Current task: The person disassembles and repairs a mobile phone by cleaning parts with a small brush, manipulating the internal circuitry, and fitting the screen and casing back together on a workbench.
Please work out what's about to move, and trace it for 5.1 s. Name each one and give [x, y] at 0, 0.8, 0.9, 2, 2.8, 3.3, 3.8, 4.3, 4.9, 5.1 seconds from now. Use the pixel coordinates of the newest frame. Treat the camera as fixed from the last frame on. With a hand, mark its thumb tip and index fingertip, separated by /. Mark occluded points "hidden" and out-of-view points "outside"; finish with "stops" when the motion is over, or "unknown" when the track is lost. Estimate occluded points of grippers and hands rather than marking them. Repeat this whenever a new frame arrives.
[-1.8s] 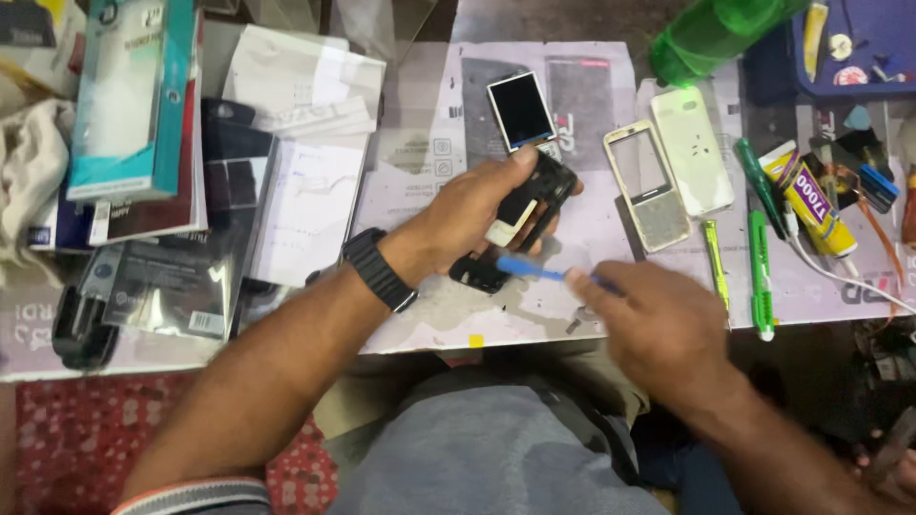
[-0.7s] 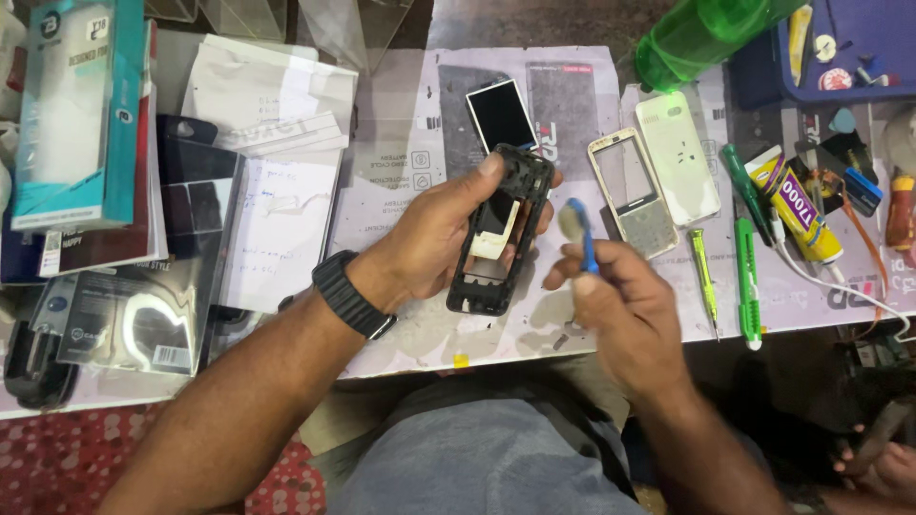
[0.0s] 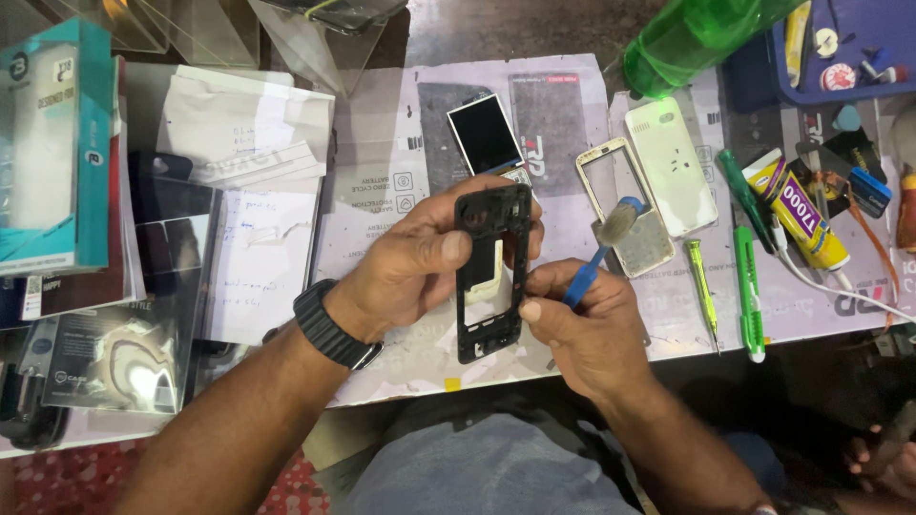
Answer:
black phone housing frame: [492, 272] [480, 269] [484, 272] [460, 262] [461, 260] [473, 264] [473, 264] [481, 268] [479, 238] [471, 231]
blue toothbrush: [584, 279] [597, 306] [562, 345] [534, 328] [540, 315] [584, 269] [599, 238] [559, 230] [833, 277] [817, 264]
left hand: [456, 239]/[524, 194] [450, 232]/[514, 199] [452, 239]/[516, 205] [452, 193]/[512, 217] [450, 195]/[517, 222] [472, 199]/[534, 225] [451, 174]/[526, 233] [456, 170]/[539, 229] [492, 204]/[531, 178] [485, 198]/[523, 176]
right hand: [531, 308]/[533, 286] [546, 327]/[550, 286] [535, 337]/[537, 285] [580, 345]/[550, 327] [570, 325]/[551, 311] [599, 280]/[595, 268] [633, 257]/[620, 237] [597, 249]/[578, 229] [839, 302]/[854, 294] [814, 279]/[833, 264]

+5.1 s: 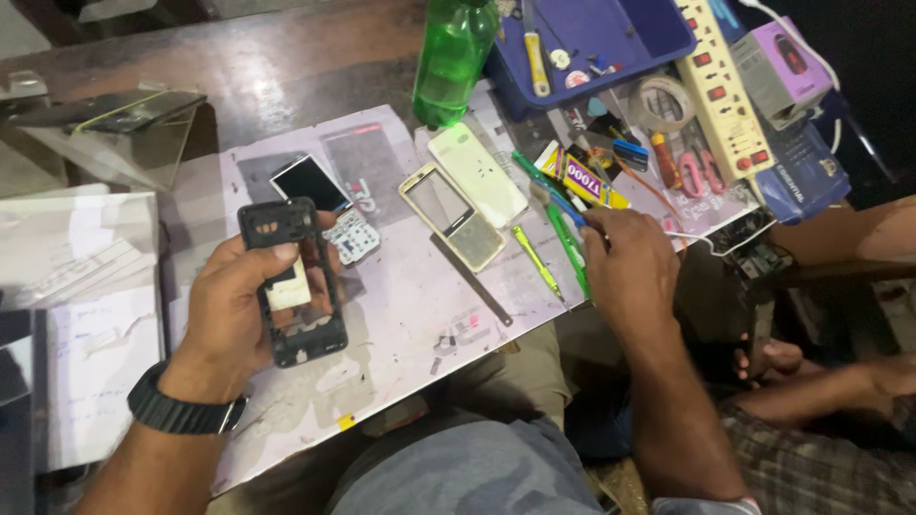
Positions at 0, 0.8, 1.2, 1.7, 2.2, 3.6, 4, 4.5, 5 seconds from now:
black phone housing frame: [292, 282] [237, 246] [221, 249] [225, 255] [250, 257] [280, 276] [299, 275] [272, 272] [273, 275]
blue toothbrush: [584, 222] [556, 237] stops
phone circuit board with screen: [331, 207] [331, 207] [316, 179] [366, 203] [416, 216] [410, 217] [401, 230] stops
left hand: [291, 249]/[327, 223] [205, 215]/[234, 197] [128, 202]/[216, 194] [133, 206]/[236, 190] [187, 207]/[270, 191] [264, 233]/[288, 215] [293, 250]/[268, 208] [255, 229]/[274, 202] [208, 216]/[295, 200]
right hand: [586, 233]/[592, 218] [345, 264]/[361, 213] [293, 225]/[303, 191] [324, 223]/[325, 190] [411, 209]/[345, 214] [415, 213]/[361, 208] [404, 225]/[352, 227] [398, 229]/[348, 219] [403, 235]/[349, 228]

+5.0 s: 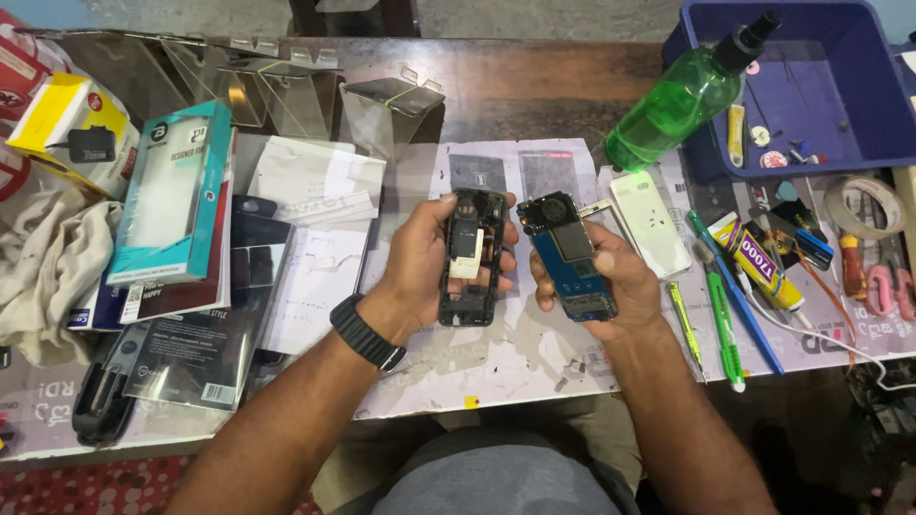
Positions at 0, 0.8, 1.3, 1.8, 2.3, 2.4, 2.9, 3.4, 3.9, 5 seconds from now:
black phone housing frame: [472, 257] [469, 251] [473, 218] stops
phone circuit board with screen: [567, 257] [572, 259] [568, 266] [553, 248] [565, 276] [562, 277] [545, 276] [549, 279] [544, 283] [545, 271]
left hand: [448, 196]/[510, 203] [478, 222]/[480, 195] [524, 248]/[521, 197] [502, 252]/[497, 230] [535, 285]/[536, 237] [537, 290]/[540, 251] [540, 287]/[537, 262] [532, 281]/[537, 261] [532, 287]/[535, 264] [519, 277]/[533, 254]
right hand: [608, 257]/[548, 238] [620, 256]/[550, 241] [601, 243]/[535, 261] [553, 267]/[559, 259] [569, 285]/[573, 254] [564, 284]/[566, 256] [559, 281]/[557, 260] [548, 284]/[548, 264] [548, 293]/[548, 272] [549, 281]/[551, 255]

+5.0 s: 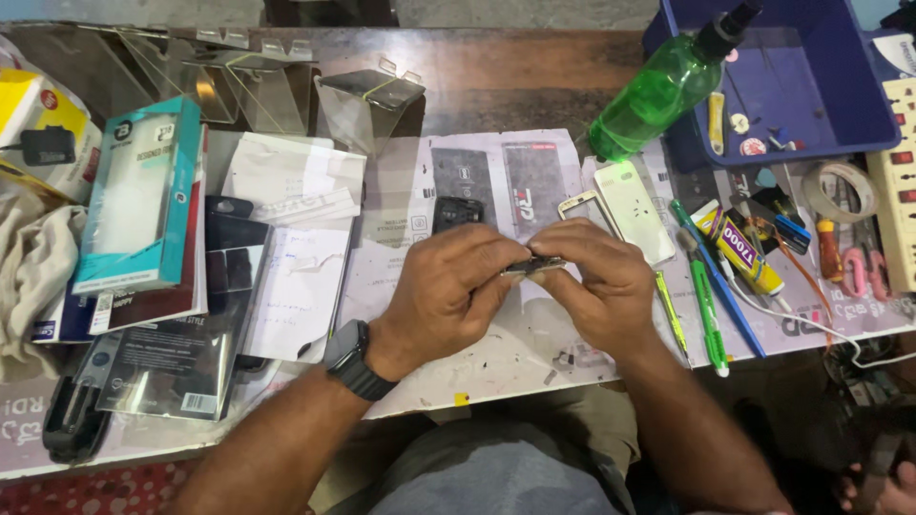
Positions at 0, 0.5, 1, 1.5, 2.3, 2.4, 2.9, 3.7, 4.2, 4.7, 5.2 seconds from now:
phone circuit board with screen: [531, 266] [526, 260] [527, 268] [527, 270] [511, 249] [504, 250] [480, 271] [496, 316] [487, 309] [483, 300] [478, 294]
green utility knife: [707, 315] [707, 315] [707, 315] [707, 315] [707, 315] [707, 315] [707, 315] [671, 379] [617, 413] [591, 394] [581, 374]
left hand: [505, 273]/[518, 250] [497, 278]/[520, 257] [500, 279]/[520, 260] [502, 279]/[522, 261] [524, 302]/[501, 195] [526, 287]/[497, 197] [489, 272]/[512, 223] [508, 308]/[524, 271] [505, 303]/[512, 273] [501, 298]/[504, 265] [495, 297]/[497, 260]
right hand: [535, 276]/[536, 249] [541, 263]/[541, 249] [533, 271]/[539, 253] [527, 272]/[536, 253] [511, 276]/[529, 250] [498, 287]/[519, 253] [751, 317]/[765, 298] [674, 375]/[660, 330] [551, 370]/[564, 350] [515, 352]/[530, 337] [501, 337]/[525, 323]

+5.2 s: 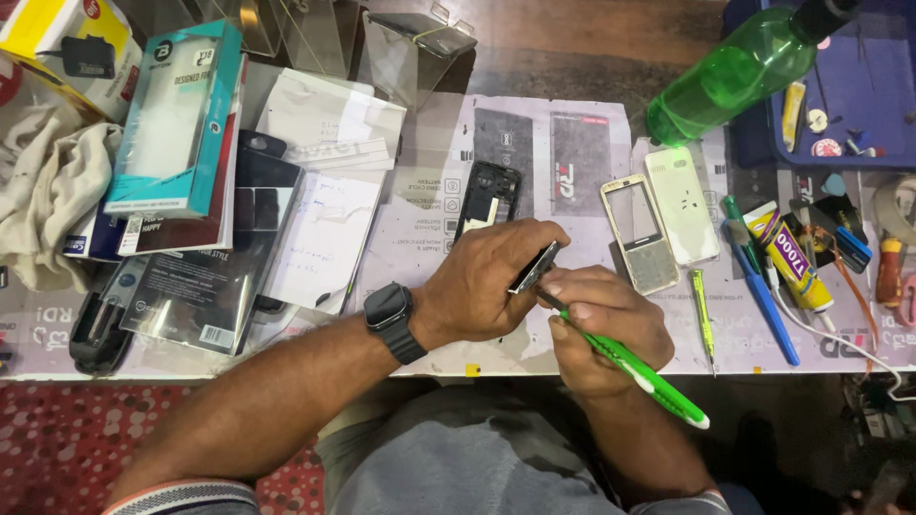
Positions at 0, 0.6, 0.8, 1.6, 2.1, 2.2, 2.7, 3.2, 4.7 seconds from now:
black phone housing frame: [488, 200] [488, 200] [488, 200] [512, 210] [543, 201] stops
phone circuit board with screen: [534, 267] [506, 278] [501, 290] [492, 315] [534, 284] [548, 291] [578, 257] [566, 267] [563, 275]
green utility knife: [634, 368] [689, 326] [690, 316] [552, 295] [683, 302] [720, 313] [730, 321] [702, 327] [700, 331]
left hand: [551, 274]/[561, 236] [522, 270]/[554, 245] [524, 276]/[554, 275] [508, 328]/[550, 325] [541, 313]/[570, 295] [557, 312]/[585, 288] [597, 266]/[612, 227] [583, 267]/[590, 228] [575, 276]/[587, 232]
right hand: [552, 316]/[583, 306] [594, 273]/[624, 266] [601, 275]/[622, 260] [536, 268]/[522, 227] [609, 261]/[618, 238] [652, 288]/[649, 252] [638, 307]/[657, 280] [586, 286]/[627, 287] [587, 293]/[621, 293]

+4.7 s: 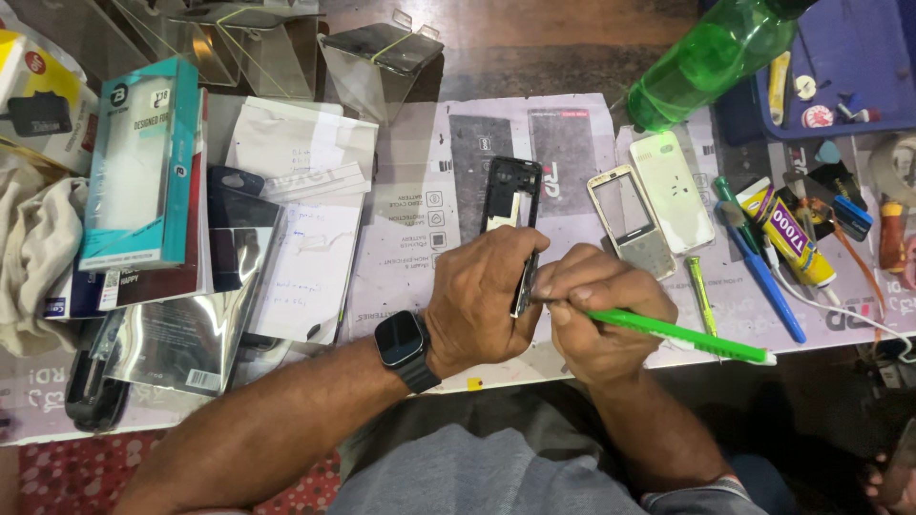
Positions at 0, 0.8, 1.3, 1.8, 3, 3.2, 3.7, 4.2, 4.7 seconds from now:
green utility knife: [673, 332] [685, 340] [696, 340] [690, 343] [689, 328] stops

